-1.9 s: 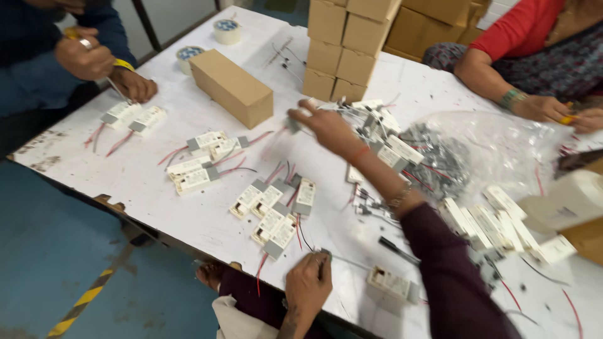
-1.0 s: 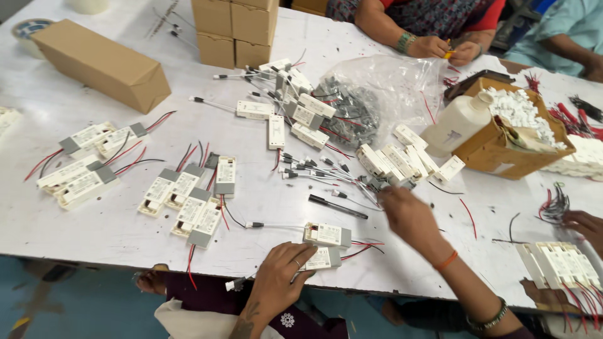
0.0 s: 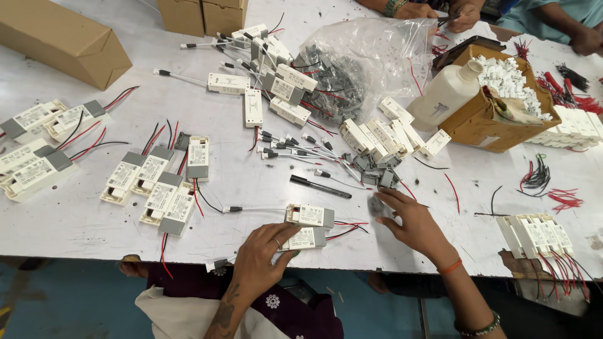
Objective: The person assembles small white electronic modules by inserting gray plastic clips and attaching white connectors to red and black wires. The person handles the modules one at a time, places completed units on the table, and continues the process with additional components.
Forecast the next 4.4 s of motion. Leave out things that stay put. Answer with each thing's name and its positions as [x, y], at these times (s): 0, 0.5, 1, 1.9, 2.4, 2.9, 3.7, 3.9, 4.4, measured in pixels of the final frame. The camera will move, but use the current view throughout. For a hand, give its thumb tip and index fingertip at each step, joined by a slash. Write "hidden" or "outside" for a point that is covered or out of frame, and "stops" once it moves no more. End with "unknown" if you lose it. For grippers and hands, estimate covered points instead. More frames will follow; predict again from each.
white module with wires: [304, 238] [312, 242] [319, 254] [315, 261] [307, 247] [299, 258] [329, 232] [326, 209] [272, 45]
gray plastic clip: [377, 204] [377, 205] [308, 250] [308, 260] [299, 249] hidden hidden hidden hidden
left hand: [295, 251]/[297, 225] [302, 258]/[298, 231] [309, 262]/[293, 216] [311, 268]/[288, 219] [295, 259]/[281, 219] [300, 277]/[296, 235] [242, 258]/[233, 239] [244, 257]/[241, 242] [243, 244]/[245, 234]
right hand: [380, 220]/[377, 193] [377, 219]/[368, 194] [319, 256]/[301, 231] [319, 266]/[308, 254] [303, 261]/[295, 231] [296, 270]/[292, 249] [310, 244]/[321, 223] [308, 218]/[323, 204] [283, 57]/[265, 29]

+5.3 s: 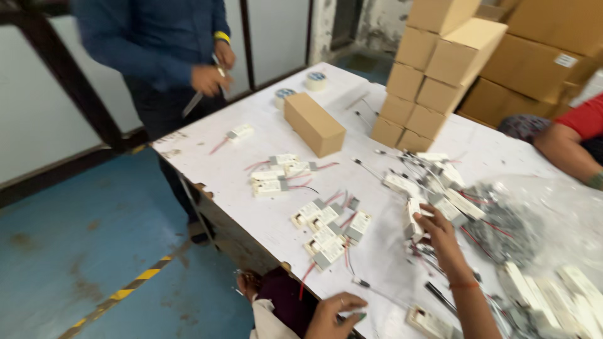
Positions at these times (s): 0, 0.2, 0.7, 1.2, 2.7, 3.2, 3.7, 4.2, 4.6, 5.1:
white module with wires: [415, 218] [404, 274] outside outside outside outside outside outside outside outside
left hand: [363, 314]/[369, 300] [370, 311]/[365, 275] outside outside outside outside/[409, 323] outside/[411, 321] outside/[410, 323] outside/[408, 323] outside
right hand: [415, 211]/[416, 203] [420, 270]/[399, 258] outside outside/[545, 338] outside outside outside outside outside outside

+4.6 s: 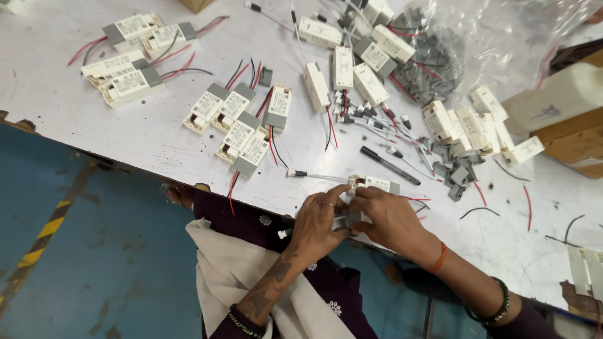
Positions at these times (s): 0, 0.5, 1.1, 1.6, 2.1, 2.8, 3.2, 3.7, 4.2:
white module with wires: [358, 222] [352, 225] [360, 223] [381, 240] [363, 199] [382, 76] stops
white module with wires: [375, 186] [375, 186] [375, 186] [375, 186] [375, 186] [375, 186] [375, 186] [373, 203] [373, 204]
left hand: [350, 230]/[347, 186] [343, 250]/[353, 204] [346, 246]/[348, 213] [380, 276]/[362, 210] [369, 244]/[351, 196] [330, 221]/[327, 203] [354, 199]/[355, 171] [344, 211]/[349, 189] [344, 216]/[347, 185]
right hand: [355, 230]/[352, 213] [340, 238]/[343, 214] [352, 228]/[357, 208] [363, 259]/[371, 233] [357, 215]/[360, 193] [393, 146]/[391, 139] [453, 185]/[458, 173] [444, 180]/[459, 163] [450, 171]/[458, 162]

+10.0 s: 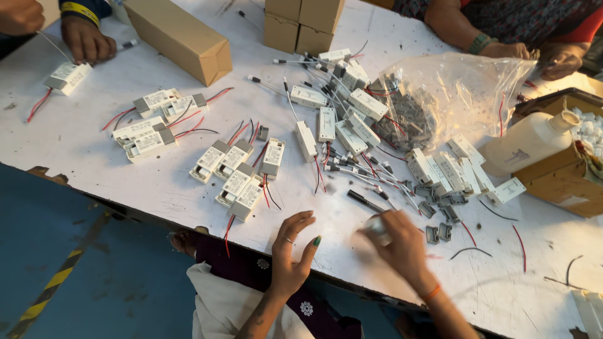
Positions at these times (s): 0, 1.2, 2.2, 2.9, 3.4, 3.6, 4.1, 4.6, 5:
white module with wires: [379, 230] [403, 166] [403, 166] [403, 166] [403, 166] [403, 166] hidden hidden hidden
white module with wires: [305, 140] [305, 140] [305, 140] [304, 143] [309, 62] [297, 57] [279, 64] stops
white module with wires: hidden hidden hidden hidden hidden hidden hidden [368, 126] [377, 53]
gray plastic clip: [262, 133] [260, 128] [238, 128] [267, 173] stops
left hand: [318, 240]/[315, 219] [268, 126]/[263, 103] [247, 128]/[253, 115] [274, 170]/[274, 160] stops
right hand: [359, 232]/[375, 222] [380, 235]/[385, 222] [366, 234]/[365, 224] [293, 130]/[302, 106] [309, 28]/[310, 33] [308, 27]/[303, 29] [337, 138]/[354, 121] [349, 125]/[349, 107] [369, 35]/[368, 17]

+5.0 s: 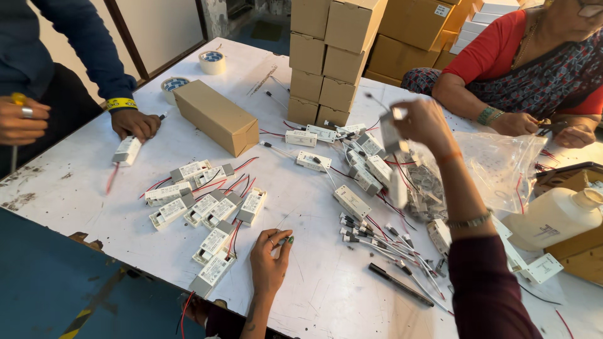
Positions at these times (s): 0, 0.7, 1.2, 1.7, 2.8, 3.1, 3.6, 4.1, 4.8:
white module with wires: [391, 133] [381, 210] [374, 140] [355, 141] [355, 141] [355, 141] [355, 141] [355, 141] hidden
white module with wires: hidden hidden [282, 147] [280, 146] [365, 316] [375, 324] [377, 320] [377, 320] [374, 326]
gray plastic clip: [284, 240] [283, 240] [284, 239] [282, 240] [277, 247] [324, 290] [353, 333] outside [364, 326]
left hand: [290, 238]/[291, 228] [290, 238]/[290, 229] [291, 237]/[291, 228] [291, 236]/[290, 228] [287, 244]/[285, 230] [329, 301]/[323, 292] outside/[344, 320] outside/[352, 321] [361, 338]/[349, 319]
right hand: [383, 118]/[382, 103] [378, 225]/[374, 194] [377, 150]/[376, 131] [275, 154]/[284, 133] [384, 327]/[376, 302] [372, 327]/[368, 301] outside/[349, 315] outside/[353, 334] outside/[356, 313]

